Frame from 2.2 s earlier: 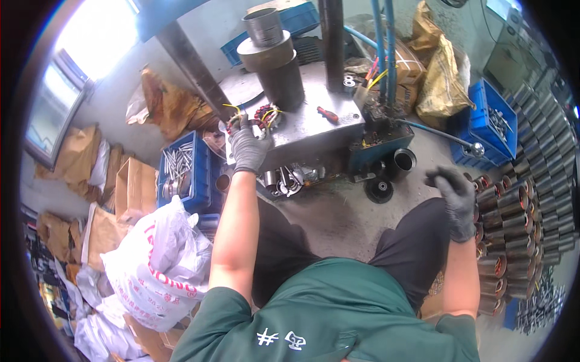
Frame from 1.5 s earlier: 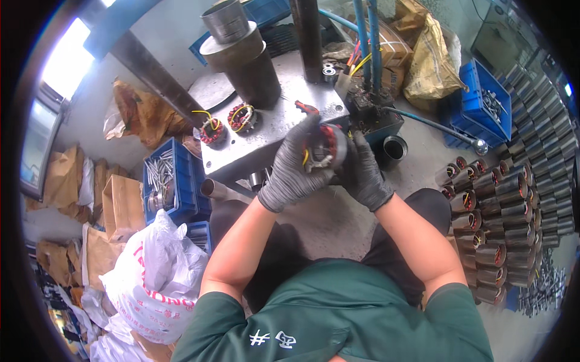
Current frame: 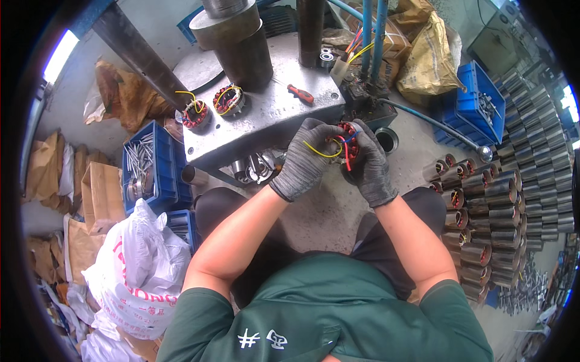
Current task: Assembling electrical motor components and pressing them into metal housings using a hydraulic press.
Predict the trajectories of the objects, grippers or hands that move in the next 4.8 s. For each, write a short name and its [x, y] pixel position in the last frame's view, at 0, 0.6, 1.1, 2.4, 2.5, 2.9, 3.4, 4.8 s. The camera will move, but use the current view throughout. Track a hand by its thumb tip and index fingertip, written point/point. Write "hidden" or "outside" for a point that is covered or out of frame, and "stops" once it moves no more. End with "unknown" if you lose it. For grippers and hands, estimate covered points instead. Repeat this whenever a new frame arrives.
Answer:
red-wound stator with lead wires: [343, 145] [347, 144] [333, 155] [331, 127] [312, 107] outside outside hidden
left hand: [335, 145]/[340, 133] [339, 150]/[331, 124] [327, 157]/[327, 137] [340, 152]/[328, 110] [313, 129]/[308, 95] outside outside [170, 122]/[159, 106]
right hand: [362, 134]/[355, 121] [344, 159]/[349, 124] [320, 175]/[334, 129] [365, 115]/[331, 115] [357, 119]/[332, 120] [302, 165]/[295, 157] [297, 167]/[292, 156] [420, 166]/[423, 132]

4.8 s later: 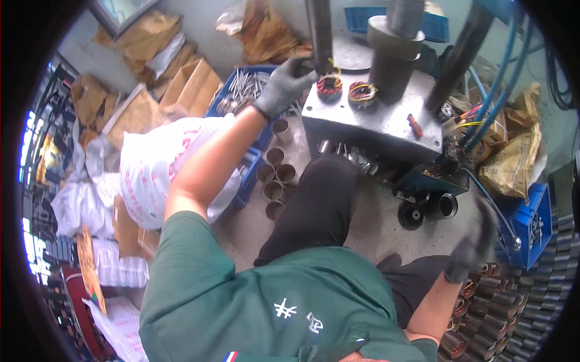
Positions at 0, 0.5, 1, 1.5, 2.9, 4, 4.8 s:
shiny cylindrical motor housing: [275, 211] [279, 223] [268, 215] [307, 89] outside outside outside
blue press lever with chrome ball knob: [495, 206] [495, 206] [502, 177] [499, 170] [494, 170] [503, 187] [496, 189]
left hand: [317, 76]/[312, 58] [278, 226]/[274, 216] [268, 212]/[263, 211] [258, 95]/[280, 90] outside outside outside
right hand: [474, 222]/[487, 200] [518, 231]/[529, 223] [539, 177]/[557, 185] [534, 160]/[556, 173] [531, 156]/[551, 165] [542, 172]/[541, 169] [522, 186]/[523, 177]

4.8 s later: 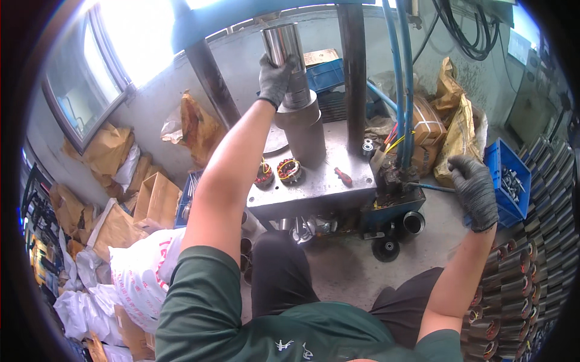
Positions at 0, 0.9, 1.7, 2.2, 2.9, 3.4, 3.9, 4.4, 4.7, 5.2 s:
shiny cylindrical motor housing: [284, 49] [291, 54] [293, 52] [293, 53] [294, 62] [294, 65] [291, 67] [302, 66] [304, 68] [292, 73]
blue press lever with chrome ball knob: [436, 187] [427, 215] [426, 213] [427, 213] [426, 214] [427, 179] [429, 210] [435, 222] [433, 219] [429, 211]
left hand: [297, 60]/[272, 56] [313, 79]/[282, 64] [311, 79]/[287, 69] [312, 80]/[290, 73] [303, 76]/[289, 72] [303, 79]/[285, 67] [303, 75]/[291, 64] [301, 62]/[301, 58] [298, 72]/[302, 69] [301, 75]/[288, 68]
right hand: [454, 169]/[451, 161] [433, 257]/[440, 258] [440, 253]/[446, 253] [439, 251]/[447, 251] [439, 250]/[444, 251] [459, 141]/[456, 134] [443, 249]/[442, 240] [438, 264]/[439, 260] [440, 261]/[439, 255] [442, 244]/[441, 236]

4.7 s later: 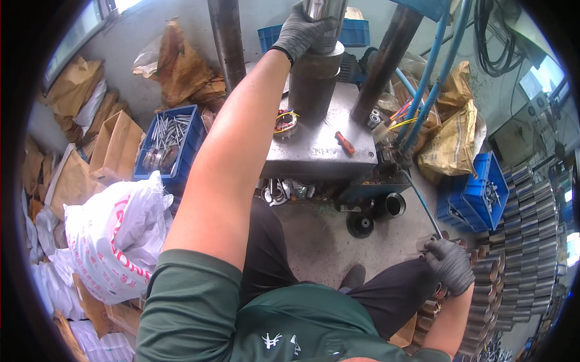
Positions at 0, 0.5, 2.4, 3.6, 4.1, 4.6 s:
shiny cylindrical motor housing: [324, 11] [310, 11] [311, 11] [312, 17] [312, 127] [305, 126]
dull steel guide sleeve: [324, 42] [324, 42] [324, 42] [312, 64] [336, 173] [336, 169]
blue press lever with chrome ball knob: [425, 208] [424, 199] [425, 202] [447, 147] [449, 203] [449, 203]
left hand: [317, 12]/[319, 11] [322, 16]/[305, 6] [322, 28]/[300, 21] [332, 33]/[306, 12] [337, 126]/[327, 112] [336, 126]/[329, 109]
right hand: [431, 253]/[429, 246] [437, 238]/[436, 229] [440, 238]/[436, 229] [476, 84]/[477, 86] [468, 173]/[480, 153] [331, 177]/[356, 124]

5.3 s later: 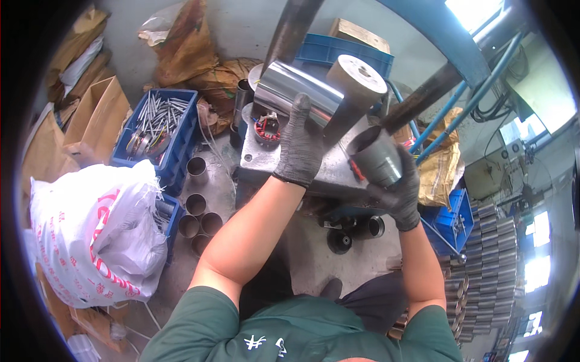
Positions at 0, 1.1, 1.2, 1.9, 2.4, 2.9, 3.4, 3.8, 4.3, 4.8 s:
red-wound stator with lead wires: hidden [382, 164] [398, 169] [427, 250] [426, 317] stops
red-wound stator with lead wires: [301, 138] [301, 138] [301, 138] [301, 138] [301, 138] [301, 138] [303, 135] [327, 164] [376, 213] [378, 215]
shiny cylindrical motor housing: [299, 96] [381, 164] [395, 171] [415, 246] [418, 317] stops
dull steel guide sleeve: [376, 157] [370, 62] [376, 65] stops
left hand: [305, 94]/[315, 91] [376, 173]/[350, 116] [383, 183]/[374, 123] [372, 229]/[397, 199] [353, 237]/[374, 221] [343, 216]/[358, 201] [313, 152]/[303, 131] [326, 169]/[328, 161] [358, 204]/[365, 197] [367, 215]/[373, 211]
right hand: [364, 182]/[395, 142] [369, 81]/[379, 78] [381, 121]/[397, 99] [415, 255]/[411, 253] [423, 318]/[420, 317] [429, 286]/[425, 284] [373, 224]/[371, 218] [347, 216]/[340, 210] [395, 208]/[373, 198] [390, 210]/[377, 201]

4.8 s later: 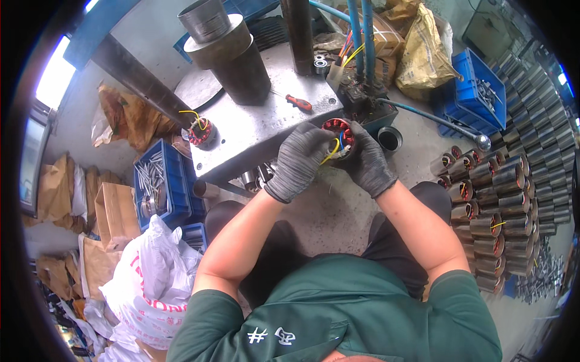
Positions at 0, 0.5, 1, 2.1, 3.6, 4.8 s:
red-wound stator with lead wires: [337, 139] [335, 144] [332, 150] [330, 130] [190, 5] hidden
left hand: [327, 145]/[330, 137] [330, 143]/[323, 125] [324, 153]/[326, 134] [329, 156]/[332, 127] [196, 14]/[171, 4] [234, 251]/[231, 254]
right hand: [353, 123]/[336, 121] [336, 152]/[333, 127] [325, 171]/[329, 127] [360, 120]/[333, 106] [332, 143]/[323, 138] [338, 171]/[330, 160]

